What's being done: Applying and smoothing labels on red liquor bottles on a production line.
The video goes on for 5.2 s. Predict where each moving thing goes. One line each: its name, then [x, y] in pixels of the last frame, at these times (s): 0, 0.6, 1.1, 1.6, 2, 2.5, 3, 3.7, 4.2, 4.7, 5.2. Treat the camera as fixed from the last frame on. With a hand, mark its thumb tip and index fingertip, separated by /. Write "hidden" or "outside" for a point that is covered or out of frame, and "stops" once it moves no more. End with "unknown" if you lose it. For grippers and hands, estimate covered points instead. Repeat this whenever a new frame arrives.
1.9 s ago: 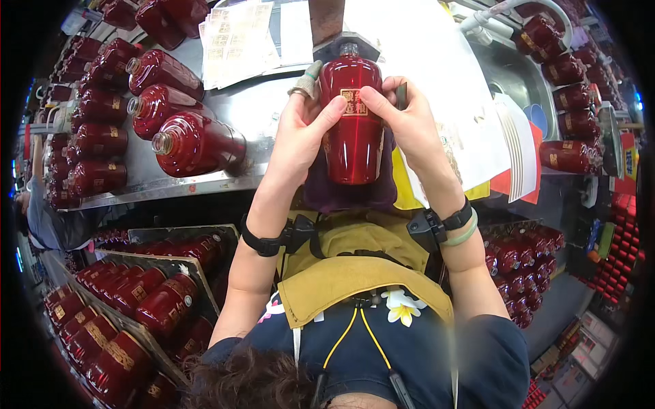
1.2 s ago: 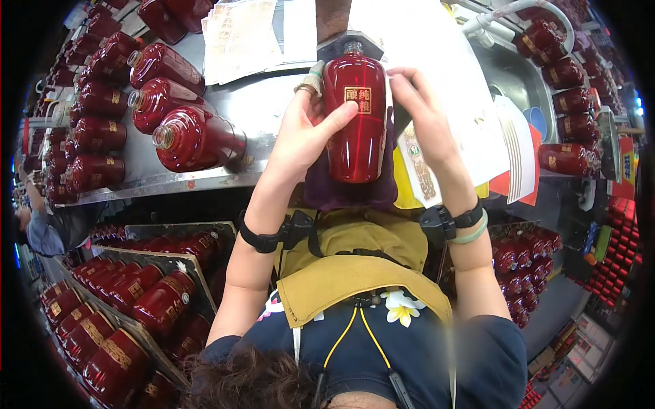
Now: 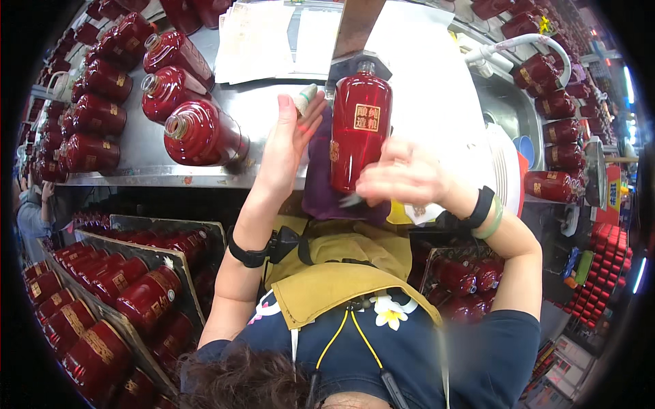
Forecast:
red glass liquor bottle: [359, 128] [355, 124] [100, 147] [118, 70] [122, 65] stops
red glass liquor bottle: [205, 135] [205, 135] [205, 135] [205, 135] [205, 135] [200, 133] [346, 158] [358, 129] [352, 128] [359, 129] [359, 133]
dark green squeegee card: [353, 199] [409, 38] [492, 100] [459, 149] [447, 158] [419, 163] [398, 172] [374, 183] [373, 182] [405, 174] [400, 134]
left hand: [275, 94]/[313, 91] [303, 92]/[335, 95] [110, 236]/[75, 107] [133, 52]/[106, 68] [137, 47]/[101, 77] [242, 133]/[171, 122] [325, 130]/[332, 110] [315, 40]/[316, 28] [300, 77]/[301, 72] [330, 96]/[333, 76] [371, 93]/[359, 71]
right hand: [378, 176]/[369, 167] [413, 46]/[417, 34] [502, 101]/[517, 90] [466, 145]/[472, 136] [456, 152]/[461, 145] [433, 154]/[419, 137] [338, 229]/[390, 145] [353, 187]/[387, 126] [355, 188]/[387, 124] [366, 201]/[396, 126] [368, 136]/[385, 91]

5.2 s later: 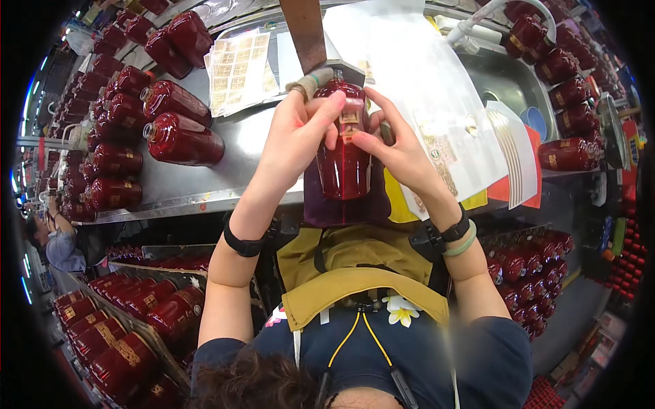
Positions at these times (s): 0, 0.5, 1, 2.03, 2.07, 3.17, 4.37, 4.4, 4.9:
dark green squeegee card: [387, 133] [395, 118] [416, 124] [383, 97] [383, 96] [383, 99] [386, 107] stops
gold logo and characters decal: [351, 121] [303, 90] [358, 127] [344, 125] stops
left hand: [340, 101]/[332, 82] [299, 107]/[294, 79] [317, 129]/[316, 81] [350, 138]/[327, 105] [349, 138]/[326, 105] [346, 139]/[326, 109] [341, 124]/[318, 99] [341, 123]/[318, 98] [331, 102]/[328, 95]
right hand: [352, 142]/[366, 94] [355, 122]/[367, 82] [377, 119]/[378, 112] [345, 95]/[351, 89] [345, 96]/[350, 89] [344, 97]/[351, 90] [348, 104]/[355, 92] stops

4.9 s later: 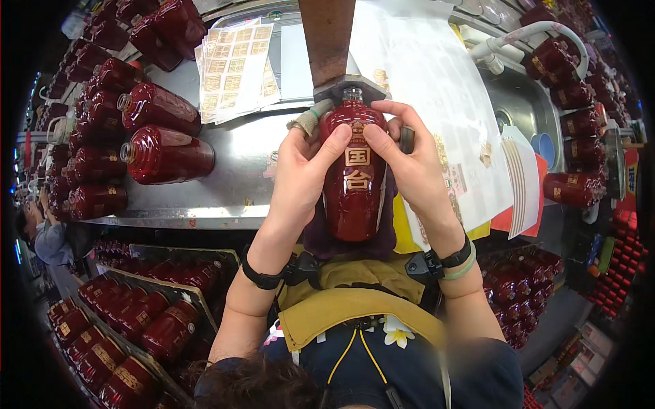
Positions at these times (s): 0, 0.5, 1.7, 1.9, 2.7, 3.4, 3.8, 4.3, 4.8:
dark green squeegee card: [406, 139] [408, 108] [407, 163] [407, 163] [395, 140] [379, 112] [351, 72] [409, 126] [525, 136]
left hand: [346, 127]/[339, 111] [325, 119]/[342, 115] [348, 166]/[326, 122] [353, 168]/[329, 122] [276, 153]/[314, 124] [360, 167]/[344, 104] [246, 188]/[275, 108] [377, 240]/[363, 162] [334, 234]/[324, 150]
right hand: [364, 131]/[370, 110] [403, 99]/[411, 73] [365, 170]/[380, 124] [366, 170]/[380, 124] [358, 237]/[337, 235] [410, 119]/[401, 102] [363, 109]/[361, 99] [417, 122]/[419, 105] [509, 133]/[520, 137]

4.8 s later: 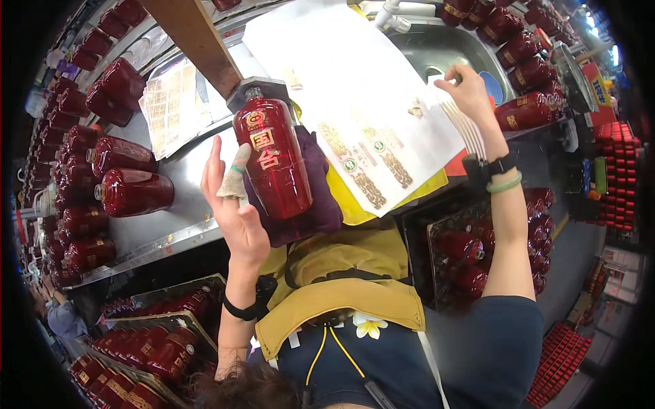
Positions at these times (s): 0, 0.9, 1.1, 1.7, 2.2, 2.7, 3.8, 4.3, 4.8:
dark green squeegee card: [454, 79] hidden hidden hidden [421, 40] [339, 132] [341, 168] stops
gold logo and characters decal: [262, 139] [262, 139] [262, 139] [262, 139] [265, 141] [245, 150] stops
gold band decal with green seal: [385, 149] [378, 146] [382, 140] [386, 76] [383, 64] [246, 205] [277, 181] stops
left hand: [252, 207]/[241, 147] [239, 207]/[234, 156] [234, 208]/[229, 155] [238, 194]/[229, 156] [316, 197]/[289, 147] [246, 185]/[243, 143] [259, 180]/[251, 162] stops
right hand: [437, 82]/[451, 82] [379, 115]/[363, 108] [383, 118]/[360, 106] [382, 62]/[395, 57] [398, 48]/[416, 47] [275, 155]/[295, 151] [310, 166]/[311, 168] stops

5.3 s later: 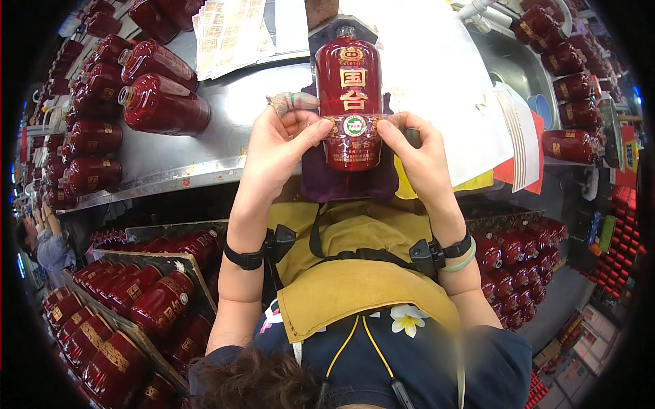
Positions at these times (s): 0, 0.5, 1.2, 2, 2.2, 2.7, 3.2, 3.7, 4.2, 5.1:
dark green squeegee card: [410, 137] [435, 119] [386, 153] [404, 127] [404, 130] [403, 130] [406, 121] [411, 127] [399, 130] [401, 115]
gold logo and characters decal: [352, 78] [352, 78] [354, 79] [324, 80] hidden hidden hidden [326, 81] [354, 74] [351, 73]
left hand: [329, 124]/[317, 102] [329, 124]/[316, 102] [308, 139]/[280, 100] [346, 162]/[322, 112] [342, 163]/[324, 117] [338, 161]/[325, 116] [370, 172]/[384, 117] [343, 156]/[307, 97] [346, 136]/[332, 106] [315, 118]/[313, 90]
right hand: [379, 124]/[378, 127] [412, 115]/[431, 100] [352, 173]/[386, 94] [370, 123]/[381, 95] [371, 125]/[376, 100] [368, 128]/[374, 98] [414, 109]/[407, 93] [414, 113]/[412, 102] [368, 136]/[377, 102] [398, 117]/[401, 88]

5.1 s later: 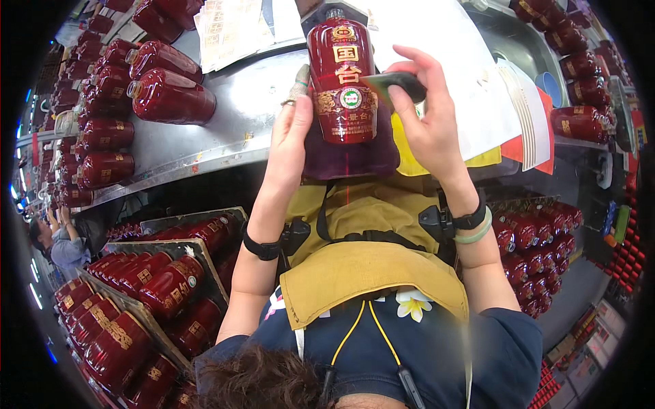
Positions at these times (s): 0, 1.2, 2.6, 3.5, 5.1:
red glass liquor bottle: [343, 80] [345, 82] [342, 80] [340, 66] [343, 82]
dark green squeegee card: [393, 87] [401, 107] [413, 71] hidden hidden
gold band decal with green seal: [349, 100] [353, 101] [363, 101] [336, 99] [346, 102]
left hand: [310, 96]/[310, 72] [356, 138]/[318, 77] [347, 136]/[351, 80] [344, 140]/[305, 91] [341, 138]/[310, 84]
right hand: [390, 89]/[391, 61] [406, 97]/[410, 80] [415, 61]/[417, 44] [353, 98]/[344, 90] [379, 156]/[364, 155]

